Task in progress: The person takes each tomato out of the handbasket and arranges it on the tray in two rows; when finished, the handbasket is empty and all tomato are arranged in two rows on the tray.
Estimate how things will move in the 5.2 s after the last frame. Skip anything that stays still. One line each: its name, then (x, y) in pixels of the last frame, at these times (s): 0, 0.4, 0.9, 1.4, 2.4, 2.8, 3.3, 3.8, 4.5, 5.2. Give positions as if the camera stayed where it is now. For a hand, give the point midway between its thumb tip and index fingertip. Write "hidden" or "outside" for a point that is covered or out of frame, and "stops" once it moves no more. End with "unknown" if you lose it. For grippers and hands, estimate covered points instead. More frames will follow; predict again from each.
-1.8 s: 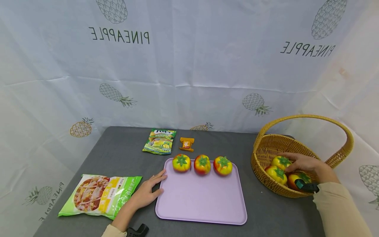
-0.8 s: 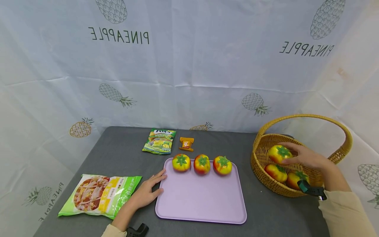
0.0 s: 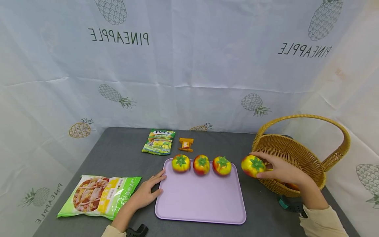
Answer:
yellow-red tomato: (253, 166) (233, 169) (207, 180) (189, 184) (177, 188) stops
right hand: (254, 166) (234, 170) (207, 180) (188, 184) (176, 187) (176, 187) (176, 185) (185, 182) (233, 169) (275, 156)

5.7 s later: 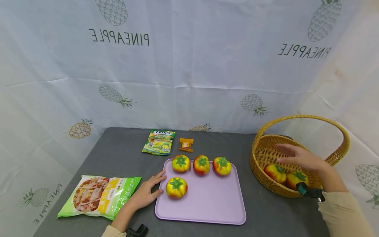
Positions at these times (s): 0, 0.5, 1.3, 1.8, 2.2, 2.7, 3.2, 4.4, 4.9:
yellow-red tomato: (275, 174) (275, 174) (275, 174) (275, 170) (273, 164) (272, 163) (253, 171) (207, 189) (205, 191)
right hand: (279, 153) (277, 162) (275, 174) (273, 169) (273, 163) (271, 161) (253, 171) (206, 190) (202, 191)

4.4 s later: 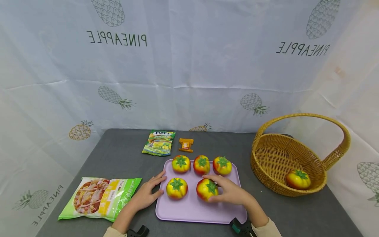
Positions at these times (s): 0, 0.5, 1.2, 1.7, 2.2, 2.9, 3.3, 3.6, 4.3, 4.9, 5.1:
right hand: (206, 190) (202, 192) (200, 192) (201, 192) (217, 185) (273, 166) (292, 158) (294, 157) (298, 173) (299, 179) (298, 178)

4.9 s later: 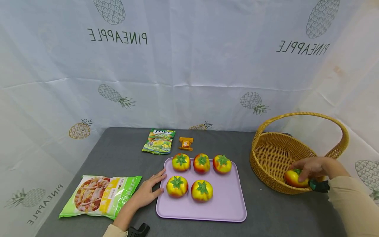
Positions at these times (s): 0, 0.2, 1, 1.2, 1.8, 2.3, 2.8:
yellow-red tomato: (296, 178) (295, 178) (281, 165) (275, 165) (251, 173) (231, 184) (225, 188)
right hand: (298, 177) (297, 176) (281, 162) (275, 163) (250, 172) (229, 183) (222, 188)

